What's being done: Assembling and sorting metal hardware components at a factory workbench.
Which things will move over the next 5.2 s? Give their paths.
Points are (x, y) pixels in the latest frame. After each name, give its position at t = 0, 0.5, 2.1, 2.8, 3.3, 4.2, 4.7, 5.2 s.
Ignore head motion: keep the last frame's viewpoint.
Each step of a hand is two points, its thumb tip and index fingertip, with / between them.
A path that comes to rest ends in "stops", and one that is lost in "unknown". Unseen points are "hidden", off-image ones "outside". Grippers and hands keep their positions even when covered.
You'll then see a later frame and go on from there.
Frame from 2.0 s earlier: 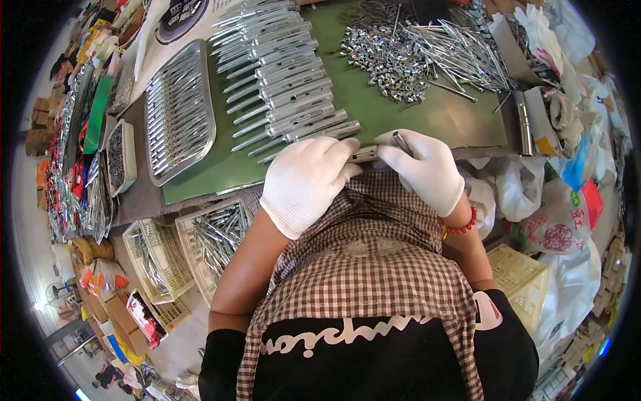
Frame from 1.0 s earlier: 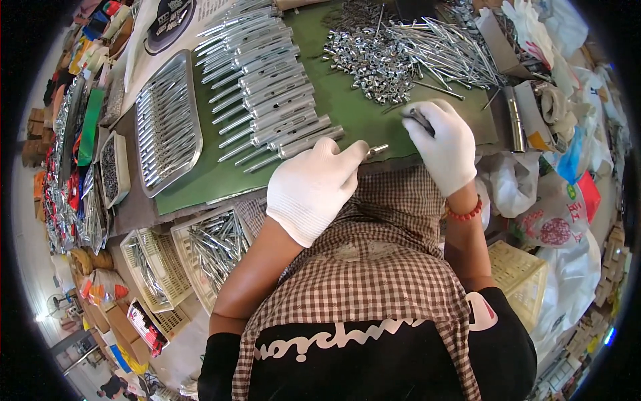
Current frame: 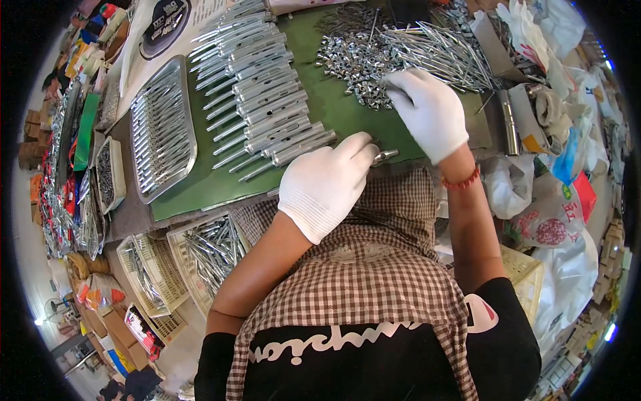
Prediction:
small dark metal hand tool: (396, 89) (399, 135) (431, 105) (406, 156) (392, 157) (414, 141) (429, 131) (390, 191)
silver tubular latch bolt: (353, 165) (350, 168) hidden (340, 171) (334, 173) (331, 177) (226, 258) hidden
left hand: (360, 170)/(368, 155) (358, 170)/(365, 156) (371, 172)/(372, 163) (354, 170)/(360, 155) (355, 169)/(363, 151) (368, 163)/(363, 160) (231, 258)/(222, 248) (333, 192)/(332, 179)
right hand: (393, 93)/(388, 82) (387, 140)/(390, 133) (421, 107)/(428, 96) (393, 156)/(394, 147) (384, 161)/(384, 153) (445, 109)/(415, 141) (443, 108)/(425, 146) (367, 202)/(371, 192)

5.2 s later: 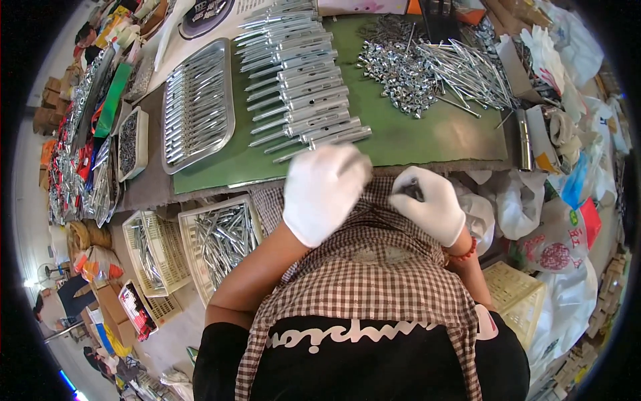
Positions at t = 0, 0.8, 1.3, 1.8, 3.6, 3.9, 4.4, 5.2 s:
small dark metal hand tool: (415, 190) (418, 149) (424, 155) (437, 128) (398, 140) (388, 147) (419, 149) (419, 120)
silver tubular latch bolt: (327, 141) (361, 167) (373, 163) (367, 160) (321, 170) (334, 170) (347, 166) (367, 159)
left hand: (363, 184)/(364, 171) (367, 179)/(372, 153) (365, 170)/(380, 151) (368, 164)/(379, 152) (332, 177)/(342, 164) (339, 176)/(346, 163) (380, 162)/(383, 151) (379, 161)/(385, 149)
right hand: (393, 198)/(397, 190) (410, 149)/(394, 157) (406, 163)/(407, 153) (426, 132)/(429, 121) (396, 144)/(394, 132) (382, 154)/(383, 141) (408, 148)/(413, 138) (416, 121)/(418, 115)

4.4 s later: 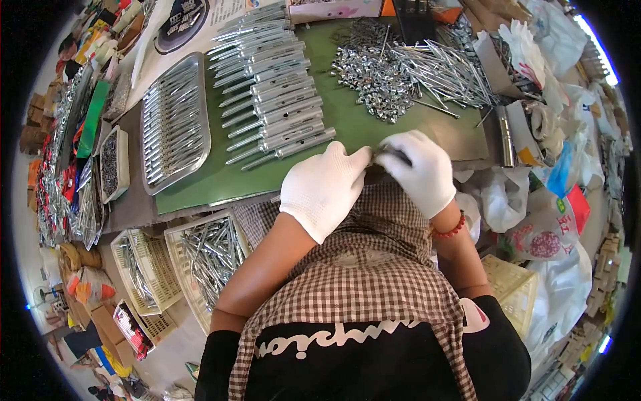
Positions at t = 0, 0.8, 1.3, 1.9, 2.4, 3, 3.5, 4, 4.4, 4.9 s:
small dark metal hand tool: (396, 154) (394, 125) (405, 149) (388, 154) (414, 120) (416, 129) (422, 115) hidden hidden hidden
silver tubular latch bolt: (324, 178) (344, 170) (343, 170) (334, 175) (334, 174) (339, 179) hidden hidden hidden hidden
left hand: (356, 171)/(359, 159) (356, 170)/(361, 158) (356, 171)/(362, 157) (357, 173)/(364, 158) (357, 171)/(365, 155) (375, 162)/(370, 161) (245, 249)/(241, 243) (211, 264)/(205, 263) (214, 247)/(215, 250) (239, 300)/(239, 302)
right hand: (384, 154)/(389, 145) (391, 127)/(393, 120) (394, 150)/(392, 143) (383, 158)/(380, 144) (431, 97)/(400, 121) (431, 102)/(407, 135) (436, 89)/(412, 108) (406, 98)/(391, 109) (406, 110)/(394, 119) (400, 102)/(390, 111)

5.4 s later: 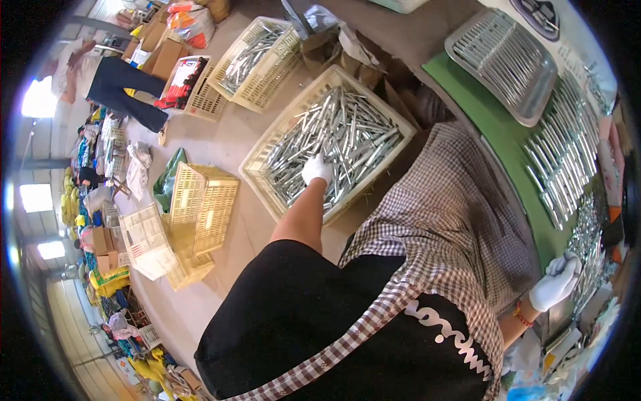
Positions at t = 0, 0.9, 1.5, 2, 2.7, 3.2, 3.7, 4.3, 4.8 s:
left hand: (333, 163)/(327, 159) (351, 163)/(330, 161) (329, 170)/(319, 164) (308, 173)/(307, 173) (354, 170)/(346, 167) (289, 180)/(286, 176) (315, 211)/(316, 211) (480, 228)/(482, 226) (501, 271)/(504, 270)
right hand: (575, 264)/(569, 257) (575, 264)/(568, 257) (575, 264)/(568, 258) (575, 261)/(568, 254) (572, 262)/(565, 255) (572, 264)/(565, 257) (570, 265)/(565, 258) (561, 238)/(559, 232) (562, 230)/(561, 233)

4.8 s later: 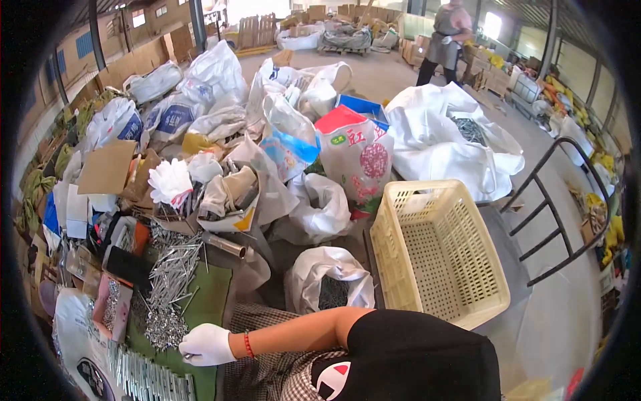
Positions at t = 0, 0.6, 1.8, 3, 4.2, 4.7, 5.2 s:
small dark metal hand tool: hidden hidden hidden (211, 367) (187, 355) (197, 355) (206, 353)
silver tubular latch bolt: (190, 389) (190, 389) (190, 389) (190, 389) outside (204, 388) (210, 384)
left hand: (277, 303)/(274, 298) (271, 299)/(265, 294) (279, 324)/(269, 318) outside outside/(194, 398) (208, 393)/(192, 382) (210, 394)/(199, 380)
right hand: (189, 361)/(192, 353) (195, 361)/(197, 352) (196, 360)/(198, 353) (209, 368)/(212, 365) (187, 365)/(184, 366) (196, 363)/(206, 369) (208, 364)/(204, 363)

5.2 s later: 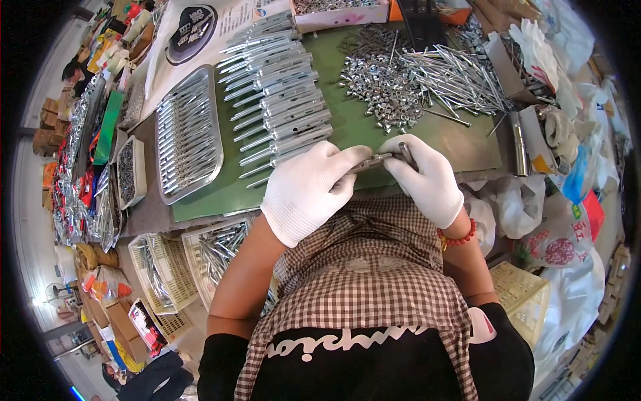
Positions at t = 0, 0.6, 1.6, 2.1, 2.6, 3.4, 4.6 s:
small dark metal hand tool: (407, 154) (419, 98) (423, 116) (425, 124) (421, 122) (396, 163) (399, 150)
silver tubular latch bolt: (355, 167) (345, 175) (352, 176) (355, 176) (355, 176) (347, 180) hidden
left hand: (347, 177)/(361, 157) (349, 178)/(358, 162) (352, 171)/(353, 149) (362, 179)/(368, 166) (363, 179)/(369, 166) (363, 176)/(367, 163) (363, 173)/(366, 161)
right hand: (391, 161)/(386, 153) (412, 98)/(412, 92) (374, 160)/(375, 157) (418, 124)/(421, 119) (413, 125)/(420, 120) (390, 165)/(391, 158) (389, 156)/(396, 142)

